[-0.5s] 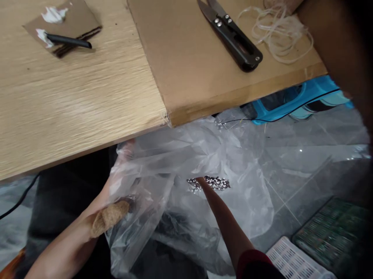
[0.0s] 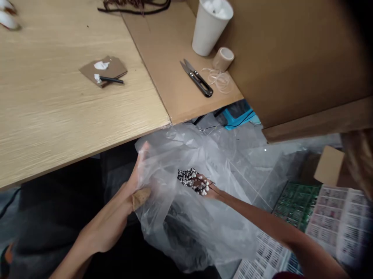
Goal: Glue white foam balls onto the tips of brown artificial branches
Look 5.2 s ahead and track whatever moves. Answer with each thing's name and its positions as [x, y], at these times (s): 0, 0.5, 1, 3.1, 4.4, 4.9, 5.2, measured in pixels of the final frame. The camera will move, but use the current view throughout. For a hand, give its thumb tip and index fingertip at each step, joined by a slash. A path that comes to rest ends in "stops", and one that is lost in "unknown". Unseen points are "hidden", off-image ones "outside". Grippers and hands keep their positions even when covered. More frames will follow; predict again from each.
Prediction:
large clear plastic bag: hidden [190, 208] [178, 214] [168, 154] stops
bunch of brown branches with white balls: [199, 184] [240, 209] [258, 208] hidden hidden hidden hidden
right hand: [195, 192]/[191, 189] [240, 232]/[231, 226] [255, 229]/[246, 221] unknown

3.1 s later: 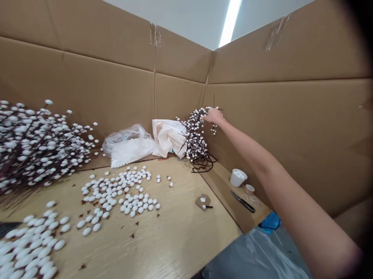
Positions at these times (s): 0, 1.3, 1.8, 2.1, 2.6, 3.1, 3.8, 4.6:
bunch of brown branches with white balls: [199, 122] [198, 124] [196, 131] stops
brown branch with a few white balls: hidden hidden hidden hidden [202, 122] [223, 103] [221, 118] [227, 121]
brown branch with white balls: hidden hidden hidden hidden hidden [199, 125] [192, 149] [194, 139]
right hand: [202, 119]/[207, 117] [214, 108]/[214, 110] [218, 105]/[220, 107] [215, 106]/[218, 106] [208, 96]/[215, 100] [238, 68]/[236, 76] [244, 93]/[240, 99] [255, 96]/[248, 95]

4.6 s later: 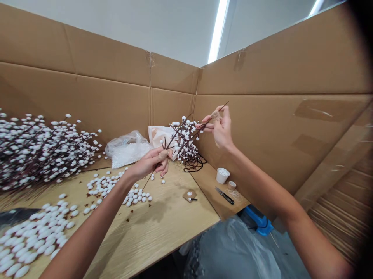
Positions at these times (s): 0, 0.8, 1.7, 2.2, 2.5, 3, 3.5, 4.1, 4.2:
brown branch with a few white balls: [197, 128] [200, 126] [138, 154] [131, 154] [131, 162] [145, 158] [140, 159] [134, 161] [135, 160]
brown branch with white balls: [172, 141] hidden [194, 130] stops
right hand: [212, 111]/[211, 110] [215, 129]/[213, 127] [149, 189]/[142, 180] [141, 183]/[132, 178] [134, 186]/[135, 184] [136, 188]/[137, 190] [134, 191]/[135, 192] [132, 193]/[132, 194] [132, 193]/[132, 194]

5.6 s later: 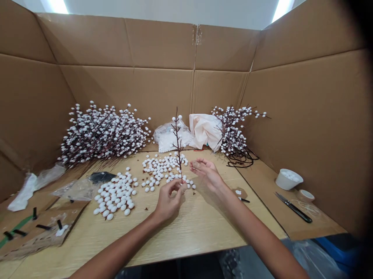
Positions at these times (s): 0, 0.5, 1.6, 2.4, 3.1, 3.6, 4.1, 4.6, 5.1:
brown branch with a few white balls: [178, 145] [179, 145] [186, 143] [187, 145] [174, 145] [180, 150] [184, 148] stops
small black glue applicator stick: [245, 200] [245, 200] [245, 200] [248, 195] [203, 163] [186, 160] [189, 163] [188, 164] [193, 159]
left hand: [187, 185]/[186, 185] [186, 186]/[186, 185] [192, 188]/[192, 186] [192, 189]/[192, 187] [186, 188]/[185, 187] [187, 189]/[186, 193] [190, 192]/[188, 196] stops
right hand: [194, 164]/[197, 162] [196, 164]/[198, 161] [243, 178]/[245, 178] [246, 195]/[250, 199] [206, 161]/[206, 161] [193, 160]/[191, 162] [196, 160]/[192, 162] [195, 162]/[191, 163] [201, 154]/[199, 156]

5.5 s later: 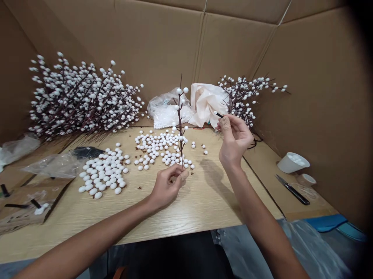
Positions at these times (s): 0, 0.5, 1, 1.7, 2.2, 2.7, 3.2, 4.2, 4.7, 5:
brown branch with a few white balls: [180, 122] [187, 125] [189, 123] [189, 123] [196, 127] [202, 131] [203, 131] [201, 130] [203, 133] [213, 141]
small black glue applicator stick: [220, 115] [204, 123] [204, 122] [210, 119] [233, 109] [232, 109] [231, 108] [228, 110] [254, 101] [284, 94]
left hand: [188, 173]/[186, 176] [189, 176]/[188, 179] [190, 176]/[189, 179] [190, 175]/[189, 179] [191, 179]/[191, 183] [192, 182]/[194, 183] [193, 182]/[194, 183] [192, 181]/[193, 181] [192, 182]/[194, 181] [192, 185]/[196, 184]
right hand: [223, 119]/[224, 116] [208, 126]/[208, 122] [208, 125]/[208, 122] [213, 123]/[214, 120] [234, 115]/[236, 111] [232, 115]/[233, 110] [232, 115]/[232, 110] [230, 115]/[229, 113] [251, 110]/[254, 105] [278, 105]/[280, 97]

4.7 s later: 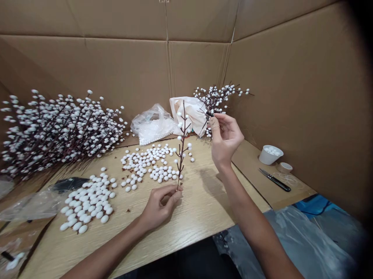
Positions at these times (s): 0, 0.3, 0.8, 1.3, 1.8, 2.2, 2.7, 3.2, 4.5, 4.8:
brown branch with a few white balls: [183, 144] [195, 150] [196, 154] [198, 151] [201, 152] [201, 152] [201, 152] [201, 152] [195, 147] [195, 148]
small black glue applicator stick: [209, 115] [227, 108] [226, 107] [236, 102] [241, 105] [241, 106] [241, 107] [246, 104] [244, 175] [234, 179]
right hand: [213, 121]/[214, 116] [231, 114]/[230, 108] [234, 114]/[232, 106] [244, 107]/[242, 100] [254, 107]/[245, 104] [255, 109]/[245, 104] [251, 107]/[243, 106] [256, 103]/[250, 101] [243, 175]/[244, 177] [237, 180]/[234, 181]

